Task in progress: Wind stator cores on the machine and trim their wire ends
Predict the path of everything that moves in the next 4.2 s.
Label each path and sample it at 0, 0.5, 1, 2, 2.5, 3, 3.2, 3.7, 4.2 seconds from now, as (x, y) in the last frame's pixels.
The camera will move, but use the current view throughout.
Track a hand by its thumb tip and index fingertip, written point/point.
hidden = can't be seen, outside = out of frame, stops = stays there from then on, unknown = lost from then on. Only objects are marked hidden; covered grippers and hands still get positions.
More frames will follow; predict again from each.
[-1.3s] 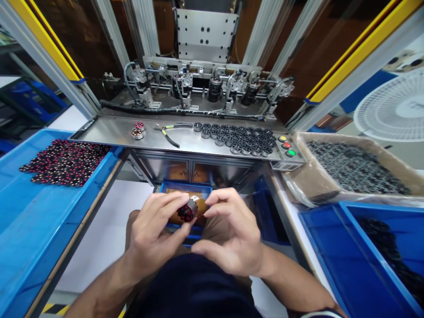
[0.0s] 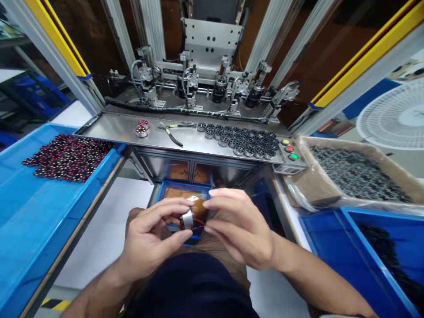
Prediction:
stator core with red windings: (186, 220) (161, 225) (124, 214) (161, 210) (163, 213) (160, 215) (159, 216) (163, 221) (166, 225)
green and black wire cutters: (171, 131) (171, 131) (168, 131) (197, 248) (191, 242) (190, 245) stops
left hand: (186, 231)/(189, 211) (162, 233)/(163, 218) (129, 222)/(119, 204) (164, 219)/(160, 200) (167, 225)/(163, 204) (158, 222)/(159, 209) (156, 222)/(157, 214) (159, 228)/(161, 219) (161, 233)/(162, 225)
right hand: (216, 228)/(212, 229) (189, 224)/(187, 229) (167, 141)/(171, 126) (194, 271)/(186, 232) (195, 259)/(178, 224) (198, 259)/(179, 224) (196, 259)/(176, 223) stops

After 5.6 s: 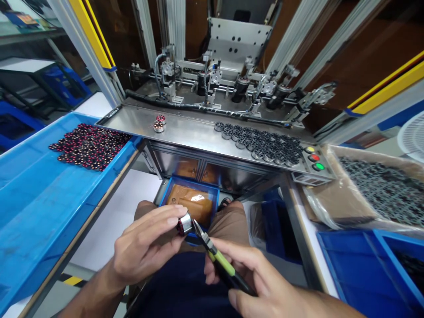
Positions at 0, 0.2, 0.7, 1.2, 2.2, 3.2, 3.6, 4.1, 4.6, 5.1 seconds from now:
stator core with red windings: (184, 224) (184, 224) (184, 222) (183, 219) (39, 169) hidden hidden hidden hidden hidden
stator core with copper windings: (158, 127) (158, 127) (158, 127) (158, 127) (158, 127) (158, 127) (149, 125) (172, 205) (181, 222) (187, 215)
green and black wire cutters: (219, 256) (218, 255) (216, 251) (228, 235) (190, 123) (187, 126) (187, 125) (188, 128) stops
left hand: (177, 235)/(180, 220) (177, 233)/(182, 219) (176, 231)/(181, 215) (177, 227)/(187, 223) (38, 158)/(36, 158) (142, 121)/(140, 118) (157, 121)/(149, 111) (174, 213)/(144, 187) (188, 233)/(166, 203) (186, 230)/(175, 190)
right hand: (236, 294)/(217, 241) (235, 296)/(213, 239) (226, 282)/(204, 267) (233, 262)/(219, 218) (188, 126)/(192, 120) (186, 129)/(190, 125) (183, 127)/(188, 123) (184, 210)/(191, 216) (206, 267)/(196, 246) (209, 239)/(203, 234)

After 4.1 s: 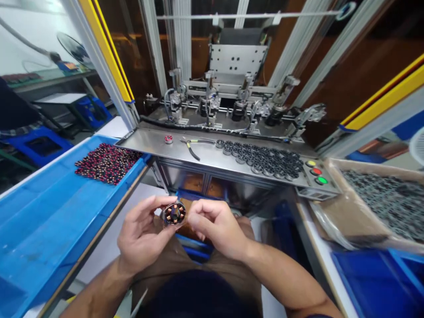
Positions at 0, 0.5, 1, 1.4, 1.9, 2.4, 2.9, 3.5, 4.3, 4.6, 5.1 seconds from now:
stator core with copper windings: (174, 215) (182, 231) (187, 225) (188, 233) (194, 235) (190, 227) (193, 236) (190, 236) (187, 236) (186, 240) (185, 234)
left hand: (176, 222)/(153, 197) (187, 241)/(168, 210) (186, 239)/(177, 201) (195, 247)/(182, 204) (192, 246)/(184, 214) (198, 246)/(194, 213) (195, 246)/(192, 222) (195, 246)/(191, 222) (191, 245)/(190, 220) (191, 248)/(191, 223) (190, 242)/(188, 218)
right hand: (183, 218)/(190, 224) (202, 272)/(194, 254) (205, 246)/(201, 243) (197, 248)/(206, 253) (199, 245)/(212, 238) (205, 233)/(209, 241) (209, 224)/(207, 234) (206, 222)/(207, 232) (203, 236)/(206, 240) (203, 242)/(199, 236) (203, 253)/(200, 246)

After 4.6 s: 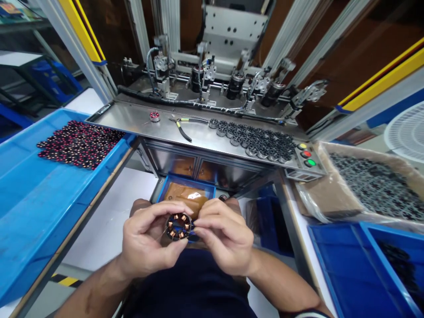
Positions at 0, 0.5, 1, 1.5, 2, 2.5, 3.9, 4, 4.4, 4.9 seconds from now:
stator core with copper windings: (179, 227) (178, 221) (189, 233) (192, 230) (192, 221) (196, 214) (200, 226) (199, 225) (195, 226) (204, 229)
left hand: (185, 236)/(185, 210) (184, 230)/(181, 205) (197, 252)/(200, 219) (200, 247)/(191, 214) (199, 246)/(194, 202) (184, 227)/(199, 205) (197, 238)/(188, 210) (197, 237)/(187, 208) (194, 237)/(188, 212) (202, 235)/(208, 223)
right hand: (198, 230)/(194, 225) (200, 241)/(197, 236) (199, 263)/(194, 243) (213, 241)/(209, 237) (210, 222)/(205, 227) (212, 218)/(208, 225) (211, 214)/(209, 228) (211, 214)/(208, 228) (211, 216)/(210, 229) (217, 235)/(216, 232)

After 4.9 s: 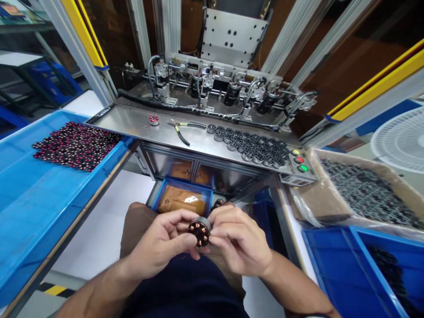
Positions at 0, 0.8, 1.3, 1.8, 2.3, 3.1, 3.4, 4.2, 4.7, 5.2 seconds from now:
stator core with copper windings: (199, 231) (196, 227) (193, 220) (188, 234) (183, 238) (192, 226) (194, 223) (186, 208) (196, 219) (192, 217)
left hand: (197, 238)/(204, 225) (183, 255)/(182, 210) (189, 246)/(193, 216) (180, 231)/(197, 231) (180, 210)/(204, 248) (188, 225)/(207, 224) (192, 242)/(190, 203) (184, 224)/(180, 204) (194, 237)/(195, 202) (191, 231)/(195, 204)
right hand: (212, 237)/(211, 234) (214, 228)/(208, 229) (216, 224)/(207, 229) (206, 228)/(195, 235) (201, 231)/(196, 239) (212, 223)/(210, 230) (212, 210)/(210, 221) (204, 215)/(186, 228) (197, 228)/(200, 206) (203, 218)/(203, 227)

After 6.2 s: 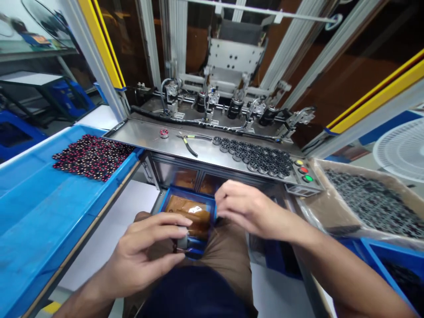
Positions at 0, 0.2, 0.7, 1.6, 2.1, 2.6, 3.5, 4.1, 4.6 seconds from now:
stator core with copper windings: (181, 241) (160, 209) (145, 207) (185, 215) (182, 218) (181, 218) (181, 220) (183, 225) (180, 223)
green and black wire cutters: (188, 141) (188, 141) (188, 142) (218, 258) (206, 252) (205, 250) (206, 251) (204, 249) (212, 232)
left hand: (176, 251)/(186, 232) (162, 221)/(160, 202) (142, 206)/(142, 198) (186, 222)/(185, 201) (185, 227)/(183, 206) (184, 227)/(182, 206) (179, 228)/(184, 218) (179, 234)/(184, 222) (178, 233)/(180, 215)
right hand: (218, 207)/(216, 208) (195, 156)/(198, 140) (189, 150)/(189, 145) (218, 284)/(209, 239) (208, 270)/(194, 232) (208, 266)/(193, 231) (210, 267)/(194, 227) (209, 265)/(195, 225) (214, 250)/(201, 216)

